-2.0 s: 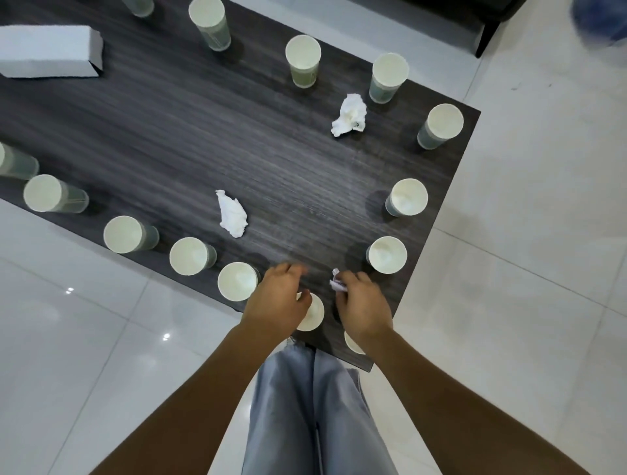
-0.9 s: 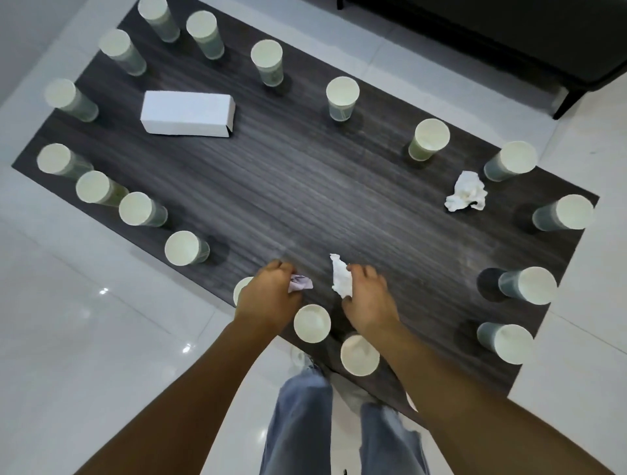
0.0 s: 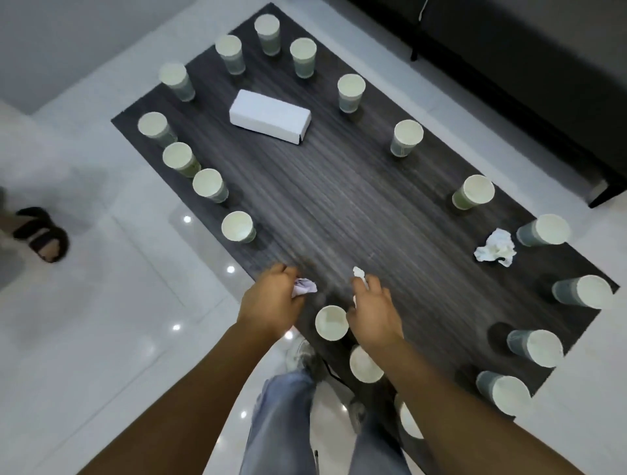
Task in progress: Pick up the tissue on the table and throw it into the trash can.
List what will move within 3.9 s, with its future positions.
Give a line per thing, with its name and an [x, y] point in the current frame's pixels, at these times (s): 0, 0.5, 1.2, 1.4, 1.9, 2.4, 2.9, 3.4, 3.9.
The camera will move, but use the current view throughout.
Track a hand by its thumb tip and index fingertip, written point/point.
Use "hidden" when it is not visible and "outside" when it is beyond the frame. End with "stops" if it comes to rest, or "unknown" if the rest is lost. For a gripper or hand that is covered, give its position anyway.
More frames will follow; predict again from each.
small crumpled purple-white paper: [304, 287] outside outside hidden hidden hidden hidden hidden outside
elongated white tissue: [359, 278] [286, 465] outside hidden hidden hidden hidden hidden hidden
left hand: [307, 284]/[300, 276] outside unknown
right hand: [358, 306]/[354, 277] outside/[271, 456] outside unknown

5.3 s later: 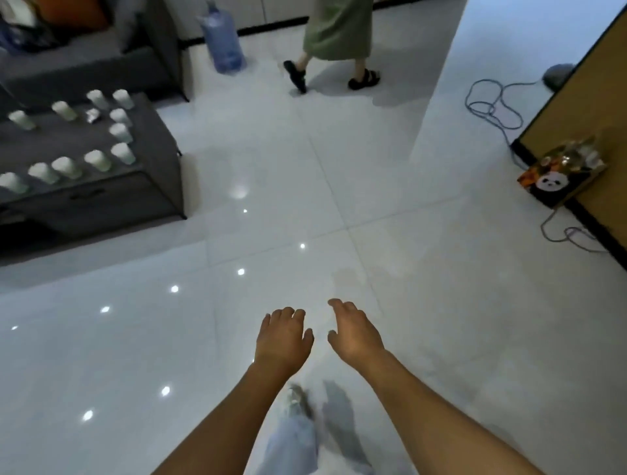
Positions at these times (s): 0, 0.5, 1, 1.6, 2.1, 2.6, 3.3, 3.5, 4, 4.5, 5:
crumpled white tissue wad: [93, 116] [93, 116] [93, 116] [93, 116] [93, 116] [93, 116] [86, 121] [71, 126] [1, 132] outside outside
left hand: [311, 325]/[304, 309] [162, 240]/[159, 236] [97, 159]/[94, 165] [17, 109]/[18, 114] outside [19, 108]/[21, 110] [42, 136]/[45, 138] [32, 132]/[34, 135] outside outside outside
right hand: [333, 327]/[330, 296] [190, 239]/[183, 222] [129, 148]/[123, 139] [56, 102]/[54, 98] [38, 93]/[42, 91] [62, 106]/[65, 102] [86, 121]/[86, 118] [68, 126]/[70, 124] outside/[1, 131] outside outside

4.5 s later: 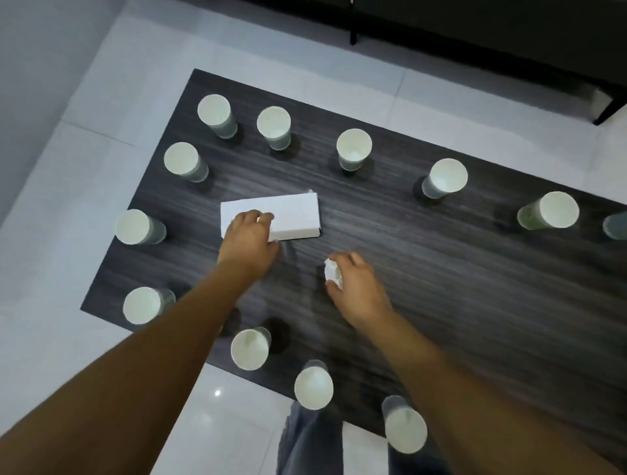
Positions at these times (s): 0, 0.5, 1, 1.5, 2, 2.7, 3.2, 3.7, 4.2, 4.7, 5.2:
crumpled white tissue wad: [333, 272] [322, 267] [367, 297] outside outside hidden hidden hidden hidden hidden outside
long white cardboard box: [271, 216] [272, 217] [301, 256] [464, 452] outside hidden hidden hidden hidden hidden outside
left hand: [276, 237]/[268, 210] [285, 236]/[299, 189] [327, 279]/[333, 218] outside/[562, 403] outside unknown
right hand: [329, 277]/[330, 254] [315, 269]/[319, 245] [362, 300]/[366, 272] outside outside unknown

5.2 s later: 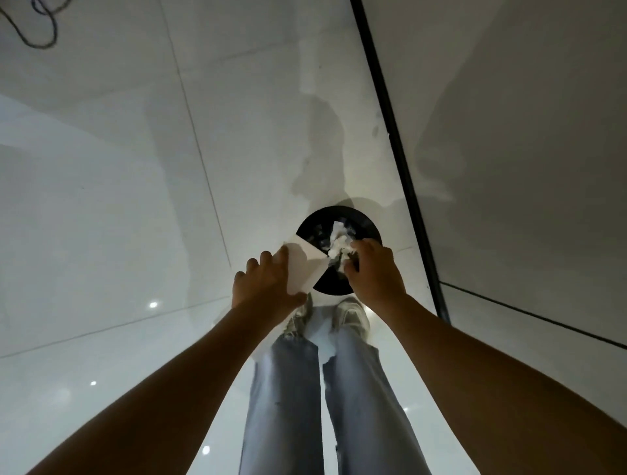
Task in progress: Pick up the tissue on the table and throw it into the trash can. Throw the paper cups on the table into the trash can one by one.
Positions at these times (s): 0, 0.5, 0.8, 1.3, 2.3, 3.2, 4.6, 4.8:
long white cardboard box: [284, 286] [316, 272] [333, 257] stops
left hand: [306, 291]/[282, 242] [340, 271]/[319, 246] [354, 248]/[331, 232] [320, 267]/[308, 253] outside unknown
right hand: [347, 258]/[352, 240] [364, 238]/[367, 224] [362, 230]/[365, 216] [355, 259]/[357, 235] outside outside outside outside

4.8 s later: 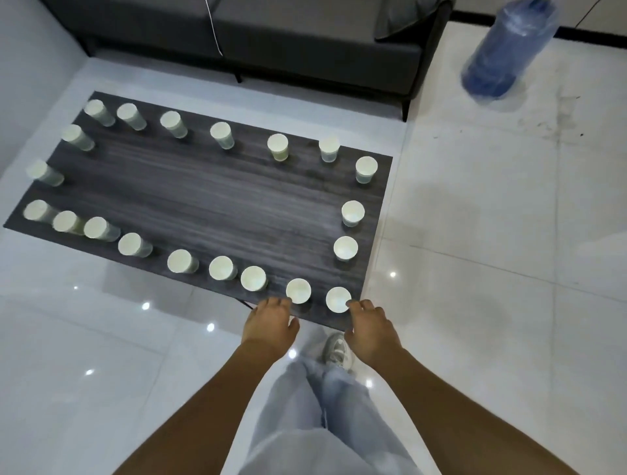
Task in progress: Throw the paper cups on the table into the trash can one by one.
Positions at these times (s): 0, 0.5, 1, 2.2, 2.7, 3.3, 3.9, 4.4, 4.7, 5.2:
paper cup: [298, 291] [298, 291] [303, 293] [438, 463] outside outside hidden hidden hidden outside
paper cup: [338, 300] [338, 300] [336, 303] outside outside outside hidden hidden hidden outside
left hand: [296, 313]/[288, 298] [311, 296]/[308, 272] [309, 301]/[311, 279] [426, 470]/[467, 463] outside unknown
right hand: [349, 327]/[349, 302] [327, 303]/[332, 278] [329, 312]/[332, 287] outside outside unknown

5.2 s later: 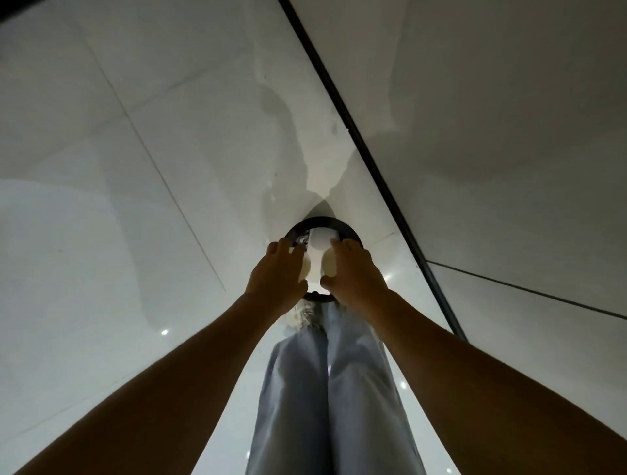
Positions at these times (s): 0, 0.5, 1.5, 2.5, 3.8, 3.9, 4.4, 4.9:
paper cup: [301, 264] [313, 242] [296, 249] hidden hidden hidden hidden hidden
paper cup: [330, 262] [327, 241] [325, 243] hidden hidden hidden hidden hidden
left hand: [305, 275]/[301, 243] [322, 250]/[310, 222] [291, 281]/[283, 255] outside outside outside outside outside
right hand: [321, 276]/[332, 237] [318, 250]/[327, 219] [319, 279]/[318, 243] outside outside outside outside outside

